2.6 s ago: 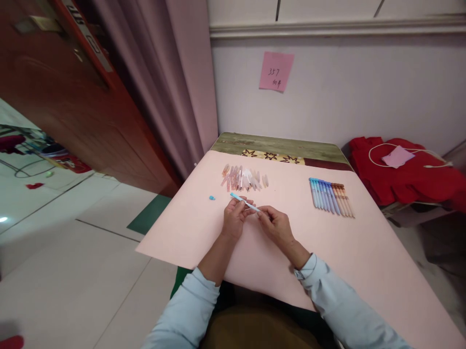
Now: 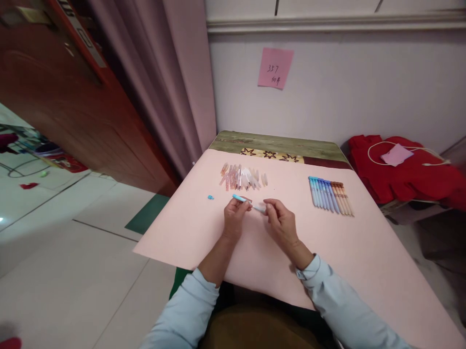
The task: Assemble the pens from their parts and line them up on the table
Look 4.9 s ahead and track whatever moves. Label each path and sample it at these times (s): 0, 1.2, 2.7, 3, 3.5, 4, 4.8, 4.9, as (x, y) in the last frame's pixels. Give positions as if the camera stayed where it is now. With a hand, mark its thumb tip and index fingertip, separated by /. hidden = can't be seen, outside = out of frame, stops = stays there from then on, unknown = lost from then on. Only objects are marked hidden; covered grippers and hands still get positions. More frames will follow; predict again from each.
left hand: (249, 202)/(248, 201) (248, 202)/(249, 202) (238, 199)/(240, 197) (242, 200)/(243, 197) (247, 199)/(248, 196) stops
right hand: (268, 207)/(263, 204) (260, 214)/(257, 213) (246, 214)/(246, 216) (269, 193)/(267, 194) (274, 157)/(273, 159) (265, 153)/(266, 154) (256, 153)/(257, 155) (254, 153)/(256, 154)

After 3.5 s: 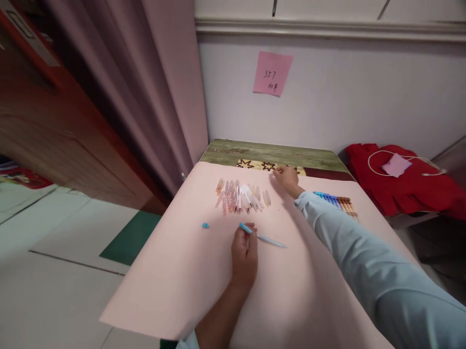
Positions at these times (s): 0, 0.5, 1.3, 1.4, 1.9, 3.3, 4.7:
light blue pen upper section: (246, 229) (247, 228) (246, 229) (246, 229) (247, 228) (253, 248) (254, 253)
left hand: (255, 232)/(254, 226) (255, 233)/(254, 225) (254, 234)/(254, 226) (254, 233)/(254, 226) (255, 232)/(255, 227) (259, 243)/(262, 250) (264, 253)/(264, 252)
right hand: (276, 172)/(276, 173) (265, 166)/(266, 166) (256, 167)/(256, 168) (254, 167)/(255, 167) (291, 181)/(297, 186) (266, 254)/(262, 245) (284, 242)/(279, 242)

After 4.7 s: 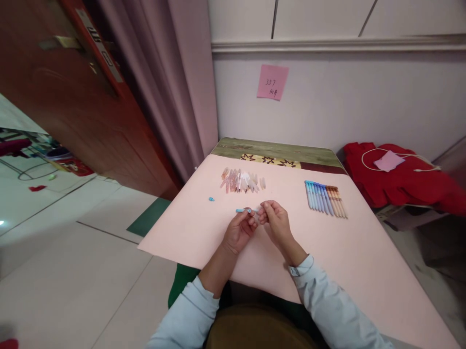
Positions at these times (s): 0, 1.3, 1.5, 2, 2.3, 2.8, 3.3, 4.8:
light blue pen upper section: (242, 210) (243, 211) (244, 211) (234, 207) stops
pale blue pen lower barrel: hidden hidden hidden (261, 212) (261, 209) (256, 212) (254, 213) (250, 211)
left hand: (249, 211)/(250, 211) (252, 211)/(253, 215) (252, 212)/(253, 215) (237, 206)/(239, 207) (239, 205)/(240, 206) (240, 205)/(242, 207) (242, 206)/(244, 207) (243, 206)/(245, 208)
right hand: (264, 203)/(262, 206) (254, 212)/(256, 214) (254, 211)/(257, 213) (262, 213)/(262, 210) (261, 210)/(260, 209) (258, 215)/(258, 215) (254, 214)/(253, 215) (256, 213)/(257, 220)

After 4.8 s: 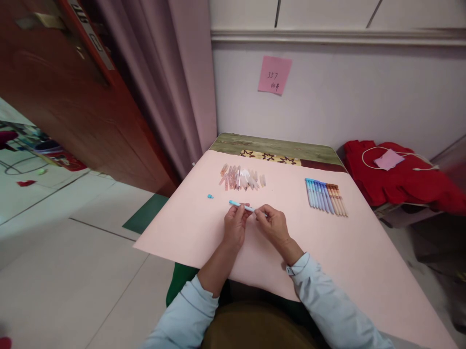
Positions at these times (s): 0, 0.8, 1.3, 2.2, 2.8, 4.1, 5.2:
light blue pen upper section: (236, 204) (236, 203) (237, 203) (238, 203) (244, 197) (243, 202) (247, 194)
small blue pen cap: (210, 196) (210, 196) (210, 196) (210, 196) (212, 196) (235, 199) (244, 188)
left hand: (244, 204)/(245, 206) (245, 205)/(246, 206) (247, 206)/(246, 207) (248, 206)/(248, 207) (213, 197)/(217, 193) (238, 203)/(238, 198) (239, 204)/(229, 182)
right hand: (257, 211)/(257, 218) (256, 211)/(256, 218) (254, 212)/(255, 216) (253, 213)/(253, 214) (258, 209)/(258, 212) (262, 210)/(258, 211) (258, 207)/(258, 207)

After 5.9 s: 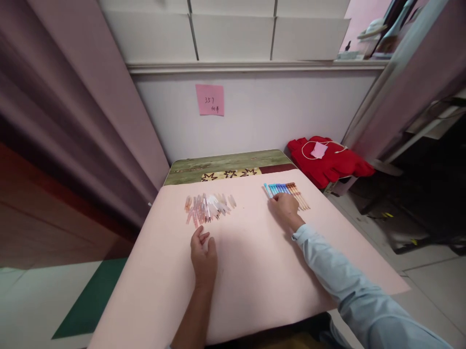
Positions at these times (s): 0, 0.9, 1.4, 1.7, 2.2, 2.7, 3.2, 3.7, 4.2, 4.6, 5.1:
left hand: (212, 238)/(202, 227) (215, 237)/(208, 226) (214, 239)/(209, 228) (215, 239)/(210, 228) (208, 244)/(205, 232) (208, 244)/(205, 233) (208, 243)/(203, 233) (207, 242)/(204, 233) (207, 242)/(203, 233) (201, 235)/(196, 230) unknown
right hand: (274, 200)/(274, 202) (274, 198)/(274, 199) (270, 212)/(274, 216) (270, 231)/(276, 238) (271, 231)/(277, 238) (271, 232)/(277, 239) (270, 233)/(277, 241) (271, 232)/(279, 242) (272, 232)/(280, 243) (271, 232)/(279, 242) (242, 206)/(242, 208)

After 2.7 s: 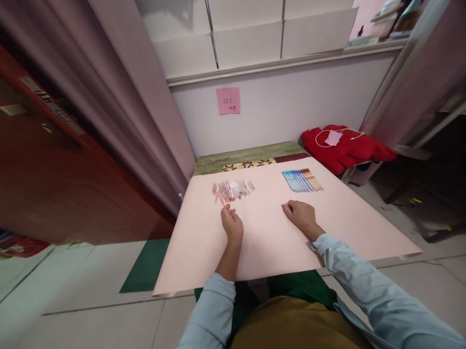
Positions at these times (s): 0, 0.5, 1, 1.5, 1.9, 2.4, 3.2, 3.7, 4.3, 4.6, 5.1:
white pen refill: hidden hidden hidden hidden hidden hidden (236, 189) (237, 181) (218, 183) (222, 182) (225, 181)
left hand: (233, 214)/(230, 205) (233, 213)/(228, 206) (232, 212)/(229, 206) (232, 212)/(229, 206) (227, 207)/(223, 204) unknown
right hand: (285, 205)/(291, 212) (284, 206)/(291, 213) (285, 205)/(292, 213) (286, 205)/(293, 213) (285, 203)/(292, 212) (259, 184)/(260, 187) (240, 193)/(243, 194) (246, 185)/(247, 189) (254, 179)/(254, 181) (255, 185)/(255, 186) (252, 187)/(252, 187)

